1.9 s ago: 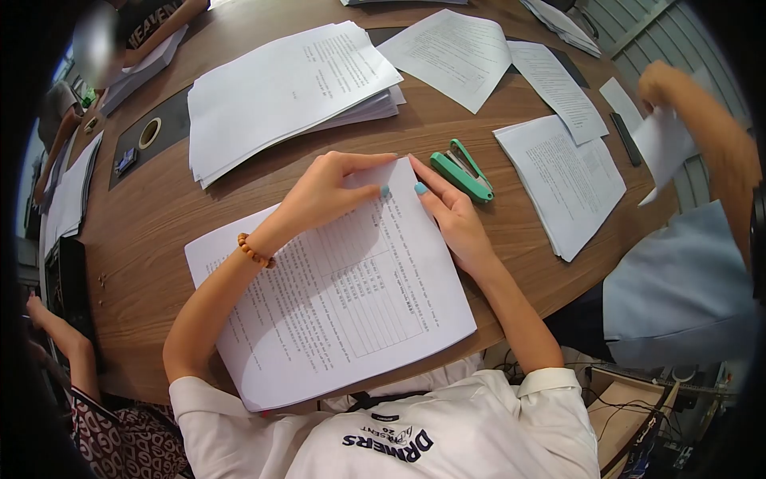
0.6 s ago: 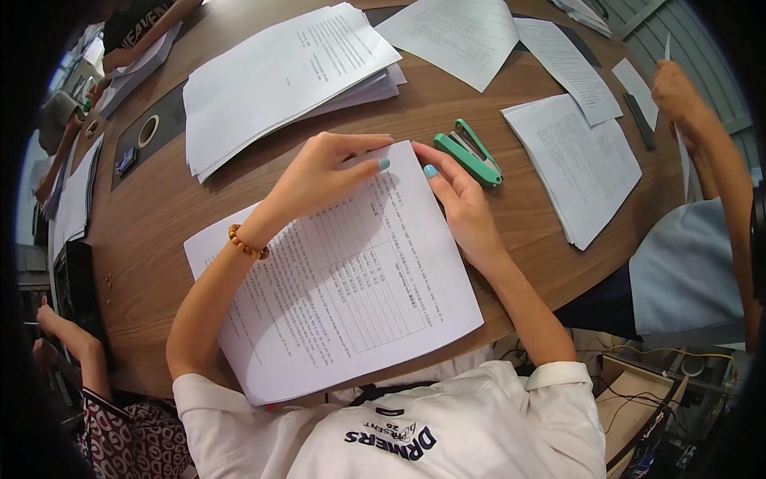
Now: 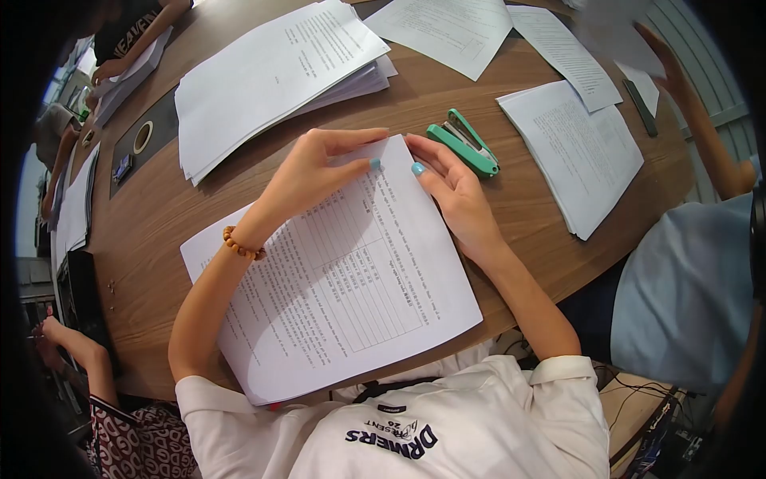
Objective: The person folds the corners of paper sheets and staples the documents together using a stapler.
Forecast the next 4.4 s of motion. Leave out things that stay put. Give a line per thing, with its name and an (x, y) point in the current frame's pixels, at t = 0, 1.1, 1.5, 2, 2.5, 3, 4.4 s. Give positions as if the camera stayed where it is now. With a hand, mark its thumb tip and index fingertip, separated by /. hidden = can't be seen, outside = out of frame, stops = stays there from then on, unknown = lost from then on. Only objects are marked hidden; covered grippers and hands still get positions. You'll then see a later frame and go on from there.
left hand: (363, 168)/(382, 137) (370, 165)/(383, 137) (363, 175)/(382, 140) (366, 178)/(380, 142) (368, 175)/(368, 143) (364, 181)/(364, 158) (356, 178)/(356, 171)
right hand: (418, 168)/(403, 141) (404, 179)/(405, 137) (400, 196)/(401, 151) (402, 188)/(400, 146) stops

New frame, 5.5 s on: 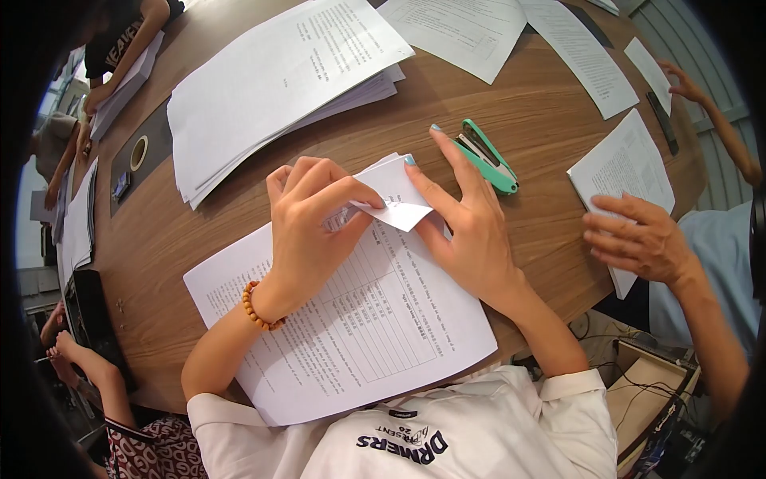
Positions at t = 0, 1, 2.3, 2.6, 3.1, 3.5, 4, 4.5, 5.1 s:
green stapler: (487, 158) (487, 158) (487, 158) (487, 158) (487, 158) (487, 158) (487, 158) (487, 158) (488, 195)
left hand: (365, 213)/(367, 207) (364, 216)/(374, 208) (367, 213)/(373, 204) (372, 206)/(378, 165) (362, 178)/(385, 150) (366, 180)/(390, 148) (369, 182)/(395, 149) (365, 212)/(369, 209) (374, 221)/(367, 229)
right hand: (419, 217)/(408, 169) (417, 218)/(410, 166) (418, 211)/(420, 159) (426, 208)/(427, 156) (432, 184)/(423, 157) (426, 186)/(422, 152) (426, 188)/(422, 155) (442, 210)/(434, 165) (483, 209)/(498, 153)

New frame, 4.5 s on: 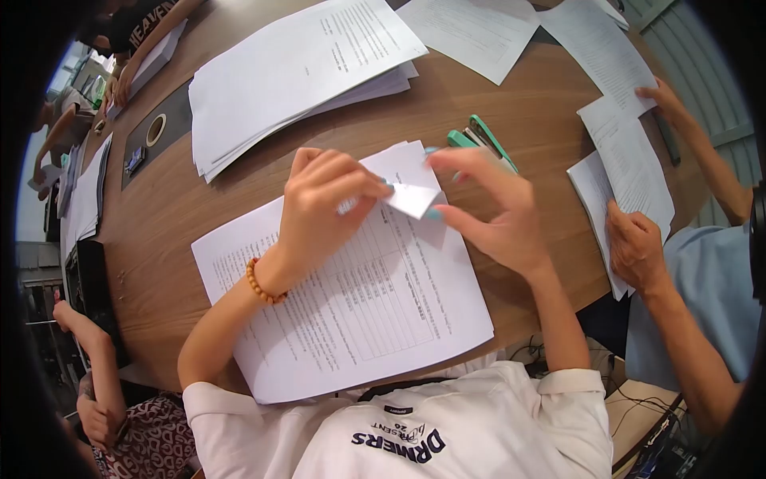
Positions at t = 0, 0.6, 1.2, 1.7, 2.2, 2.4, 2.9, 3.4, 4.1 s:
green stapler: (483, 143) (490, 180) (451, 228) (445, 223) (445, 222) (443, 221) (448, 212) (508, 160) (469, 130)
set of printed paper sheets: (346, 278) (342, 269) (335, 271) (332, 273) (333, 274) (333, 274) (336, 275) (337, 278) (333, 287)
left hand: (375, 192)/(379, 188) (383, 200)/(376, 205) (380, 199)/(376, 201) (381, 200)/(376, 202) (382, 201)/(377, 202) (384, 199)/(377, 204) (382, 201)/(379, 201) (375, 174)/(388, 159) (377, 167)/(392, 143)
right hand: (447, 191)/(442, 147) (485, 195)/(500, 143) (459, 240)/(459, 202) (455, 238)/(449, 197) (456, 232)/(451, 197) (454, 229)/(452, 197) (455, 225)/(455, 189) (505, 177)/(496, 148) (443, 129)/(461, 149)

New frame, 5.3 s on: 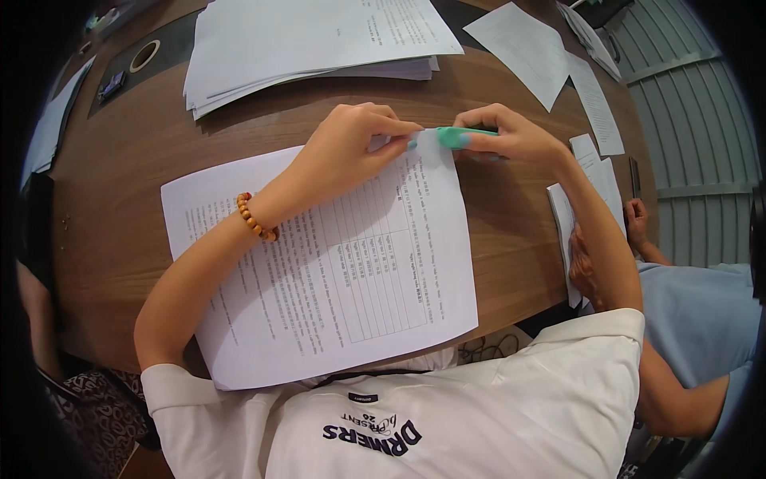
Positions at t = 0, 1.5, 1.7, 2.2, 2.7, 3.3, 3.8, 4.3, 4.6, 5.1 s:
green stapler: (469, 140) (490, 134) stops
set of printed paper sheets: (326, 261) (364, 393) (336, 158) outside (317, 24) (323, 36) stops
left hand: (402, 145)/(417, 129) (180, 430)/(164, 426) (49, 156)/(53, 146) (187, 49)/(199, 35) (227, 113)/(240, 74) (361, 145)/(368, 101) (392, 172)/(398, 133) (400, 176)/(409, 135) (399, 178)/(409, 136) (388, 179)/(393, 153)
right hand: (457, 140)/(467, 151) (557, 318)/(563, 320) (611, 105)/(622, 82) (480, 3)/outside (436, 39)/(432, 30) (491, 166)/(485, 132) (449, 200)/(440, 166) (440, 214)/(450, 166) (430, 208)/(446, 155) (430, 211)/(448, 149)

